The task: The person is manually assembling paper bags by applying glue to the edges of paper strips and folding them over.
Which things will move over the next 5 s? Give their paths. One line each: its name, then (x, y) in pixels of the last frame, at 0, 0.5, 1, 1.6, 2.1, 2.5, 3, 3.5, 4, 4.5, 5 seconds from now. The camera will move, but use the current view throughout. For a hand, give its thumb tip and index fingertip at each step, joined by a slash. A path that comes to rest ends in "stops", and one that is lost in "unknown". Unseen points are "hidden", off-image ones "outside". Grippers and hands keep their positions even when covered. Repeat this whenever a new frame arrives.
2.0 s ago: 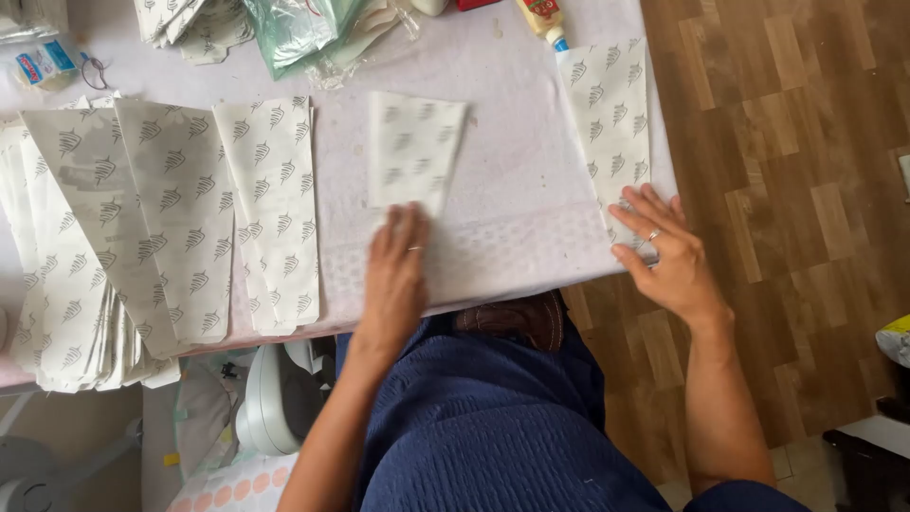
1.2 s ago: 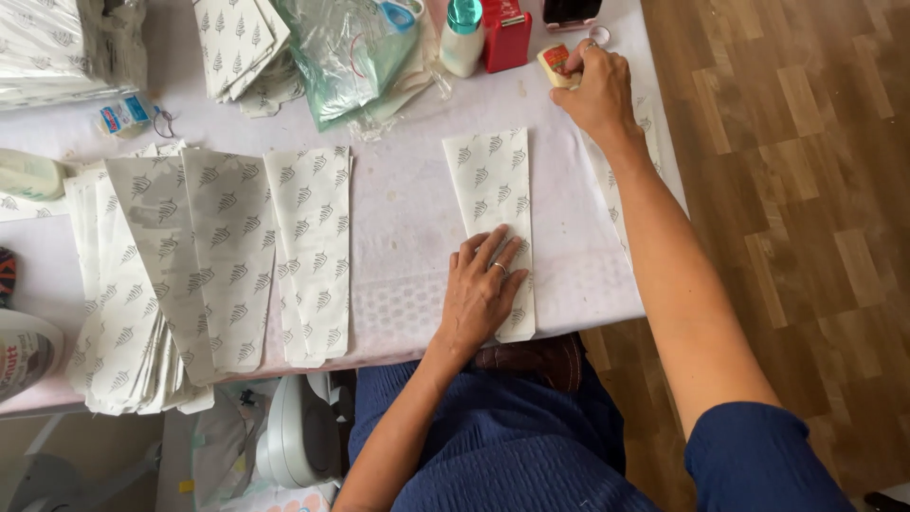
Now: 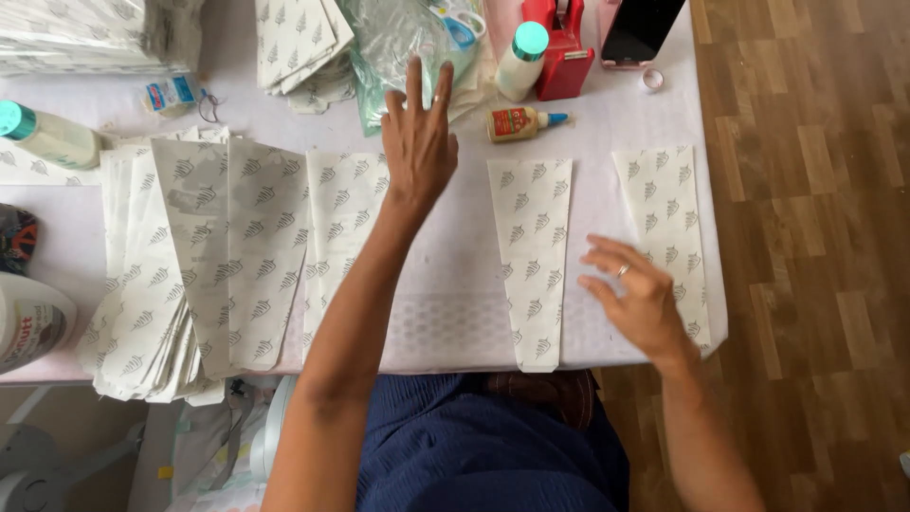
tapered leaf-print paper bag: (532, 253) (532, 253) (532, 253) (535, 239) (536, 239) (543, 237) (619, 236) (636, 233) (640, 244) stops
tapered leaf-print paper bag: (346, 213) (346, 213) (346, 213) (346, 213) (346, 213) (346, 213) (346, 213) (346, 213) (346, 213) (420, 249) (528, 239)
tapered leaf-print paper bag: (314, 242) (314, 242) (314, 242) (314, 242) (314, 242) (314, 242) (314, 242) (314, 242) (314, 242) (364, 232) (400, 245)
left hand: (428, 134)/(444, 65) (425, 70)/(443, 47) (522, 306)/(524, 310) (546, 360)/(540, 348) (542, 351)/(538, 347) (535, 351)/(550, 330) (613, 347)/(629, 321) (634, 352)/(649, 323) (635, 355)/(633, 326) (417, 294)/(398, 263) (482, 291)/(459, 253)
right hand: (581, 281)/(583, 263) (576, 285)/(579, 268) (590, 315)/(591, 310) (553, 358)/(560, 341) (554, 351)/(561, 349) (572, 350)/(570, 344) (692, 343)/(697, 321) (686, 343)/(696, 323) (691, 346)/(697, 327) (620, 332)/(626, 314) (526, 369)/(532, 331)

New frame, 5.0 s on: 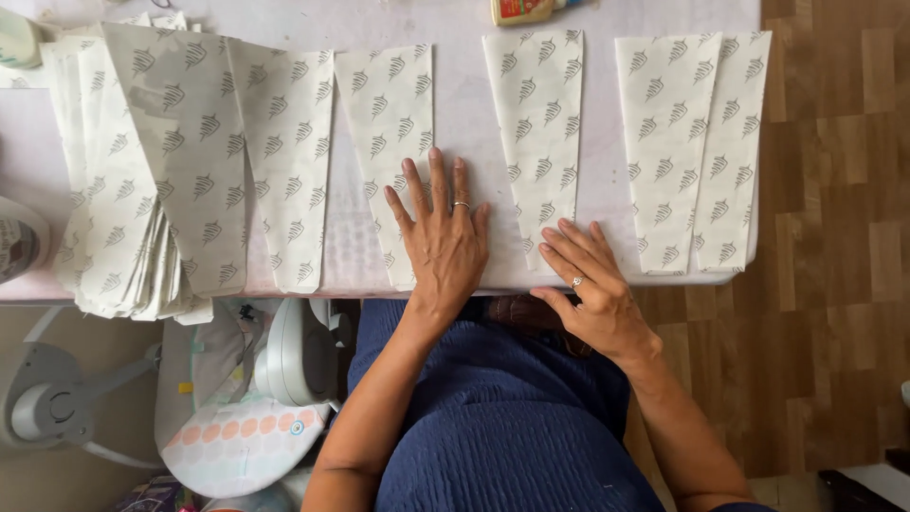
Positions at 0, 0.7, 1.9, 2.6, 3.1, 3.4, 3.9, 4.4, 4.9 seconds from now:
tapered leaf-print paper bag: (665, 146) (665, 146) (688, 147) (657, 146) stops
tapered leaf-print paper bag: (537, 142) (549, 147) (604, 144) (594, 148) (596, 158) stops
tapered leaf-print paper bag: (390, 149) (396, 156) (396, 156) (396, 156) (396, 156) (396, 156) (501, 151) (503, 146) (504, 144)
left hand: (484, 204)/(458, 160) (553, 277)/(547, 269) (595, 271)/(618, 248) (600, 270)/(620, 248) (602, 269)/(625, 249) (487, 262)/(513, 234) (514, 248)/(516, 225) (507, 285)/(506, 273) (502, 270)/(503, 263)
right hand: (530, 287)/(538, 246) (560, 272)/(565, 271) (661, 268)/(661, 244) (683, 268)/(687, 243) (664, 265)/(674, 240) (651, 272)/(665, 246) (537, 277)/(536, 255) (513, 288)/(519, 270) (519, 269)/(527, 274)

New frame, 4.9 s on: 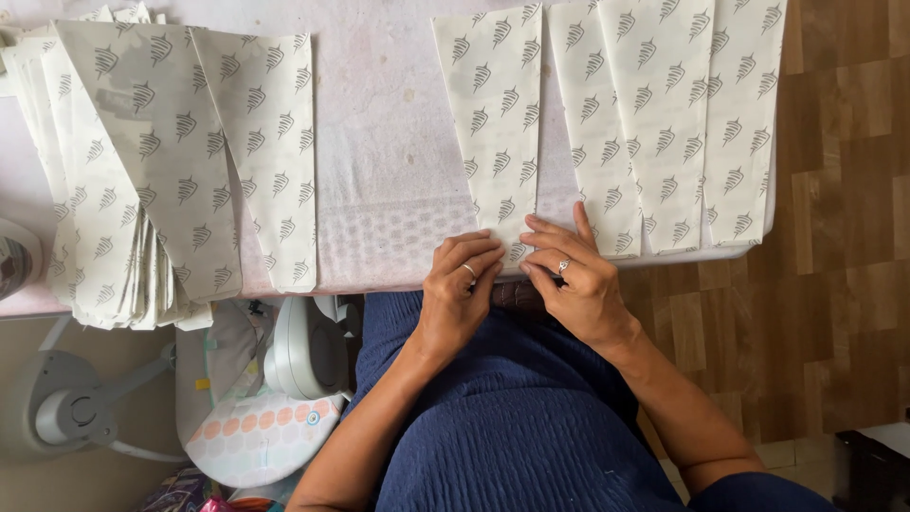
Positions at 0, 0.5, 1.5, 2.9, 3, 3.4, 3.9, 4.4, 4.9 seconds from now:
tapered leaf-print paper bag: (496, 125) (511, 131) (532, 129) stops
tapered leaf-print paper bag: (267, 154) (267, 154) (343, 138) (463, 146) (461, 146) (463, 170) stops
tapered leaf-print paper bag: (159, 146) (159, 146) (159, 146) (159, 146) (159, 146) (159, 146) (369, 143) (404, 150) (394, 155)
left hand: (502, 258)/(503, 252) (520, 261)/(535, 232) (352, 236)/(359, 188) (495, 269)/(491, 267) (494, 264)/(491, 262) (402, 244)/(414, 238) (370, 261)/(394, 216) (437, 216)/(445, 188) (437, 290)/(430, 277)
right hand: (520, 257)/(528, 263) (605, 253)/(608, 227) (546, 259)/(540, 237) (504, 268)/(511, 265) (505, 265)/(512, 266) (507, 267)/(506, 264) (509, 268)/(500, 258) (507, 268)/(495, 256) (443, 285)/(445, 269)

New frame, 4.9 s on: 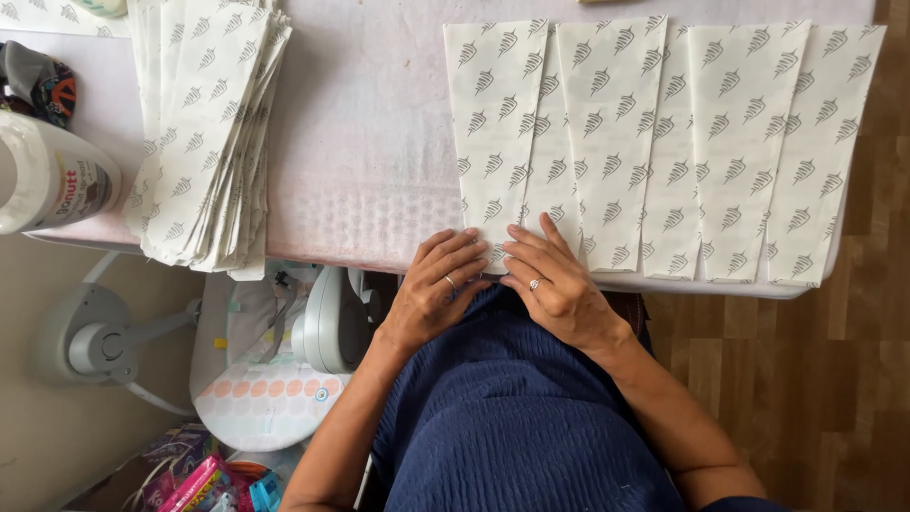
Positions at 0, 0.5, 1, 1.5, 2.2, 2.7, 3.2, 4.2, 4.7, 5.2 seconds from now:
tapered leaf-print paper bag: (202, 114) (202, 114) (202, 114) (200, 101) (448, 125) (443, 133) (441, 131) (444, 140) stops
tapered leaf-print paper bag: hidden hidden hidden hidden (185, 124) (185, 124) (185, 124) (194, 115) (391, 114) (369, 128)
left hand: (491, 279)/(488, 265) (488, 258)/(488, 256) (480, 257)/(484, 249) (236, 193)/(193, 177) (452, 219)/(466, 198) (436, 271)/(432, 259) (425, 252)/(425, 251) (213, 196)/(220, 204) (388, 230)/(396, 208) (386, 242)/(380, 220)
right hand: (498, 275)/(504, 260) (500, 262)/(509, 261) (506, 259)/(508, 255) (506, 263)/(490, 243) (510, 263)/(492, 242) (442, 275)/(449, 259) (446, 258)/(453, 257) (445, 261)/(448, 257) (443, 261)/(435, 249) (423, 257)/(413, 245)

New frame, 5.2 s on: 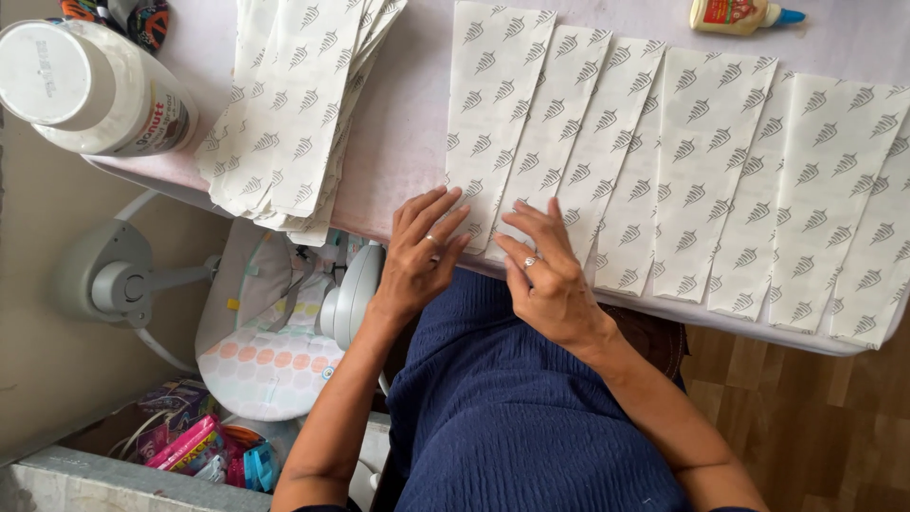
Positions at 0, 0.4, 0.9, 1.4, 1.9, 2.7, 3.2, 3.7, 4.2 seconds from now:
tapered leaf-print paper bag: (301, 88) (301, 88) (301, 88) (301, 88) (301, 88) (445, 102) (422, 114) (425, 105) (429, 108)
left hand: (467, 231)/(469, 208) (447, 249)/(449, 242) (447, 241)/(447, 239) (452, 240)/(445, 229) (321, 180)/(320, 168) (413, 214)/(412, 195) (411, 217)/(408, 199) (392, 234)/(394, 228) (390, 217)/(394, 215)
right hand: (504, 252)/(496, 238) (457, 256)/(464, 247) (460, 252)/(466, 248) (463, 246)/(469, 241) (465, 248)/(468, 243) (466, 247)/(456, 225) (461, 243)/(447, 217) (408, 240)/(413, 231) (417, 230)/(423, 225)

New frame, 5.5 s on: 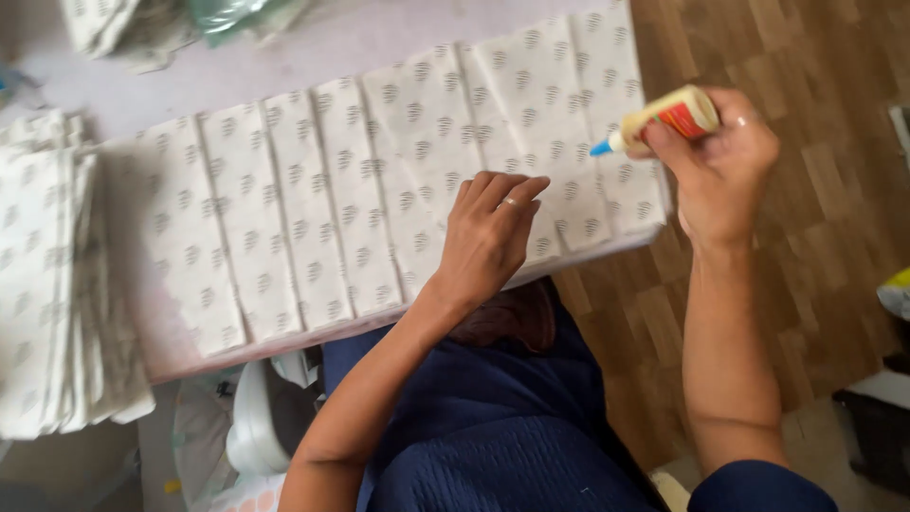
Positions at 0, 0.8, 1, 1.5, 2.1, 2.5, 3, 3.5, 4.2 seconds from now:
small glue bottle with blue nozzle: (664, 122) (713, 222) (719, 224) (748, 224) (712, 227) (745, 230) (705, 228) (706, 228) (700, 238)
left hand: (528, 198)/(542, 185) (627, 243)/(630, 213) (623, 247)/(630, 209) (642, 244)/(631, 213) (632, 243)/(630, 214) (639, 240)/(632, 212) (634, 242)/(632, 211) (629, 219)/(632, 213) (575, 227)/(576, 223)
right hand: (649, 122)/(682, 104) (696, 226)/(725, 213) (700, 223)/(728, 216) (736, 221)/(763, 224) (696, 226)/(727, 218) (735, 227)/(759, 231) (691, 226)/(716, 222) (695, 227)/(722, 225) (693, 235)/(721, 232)

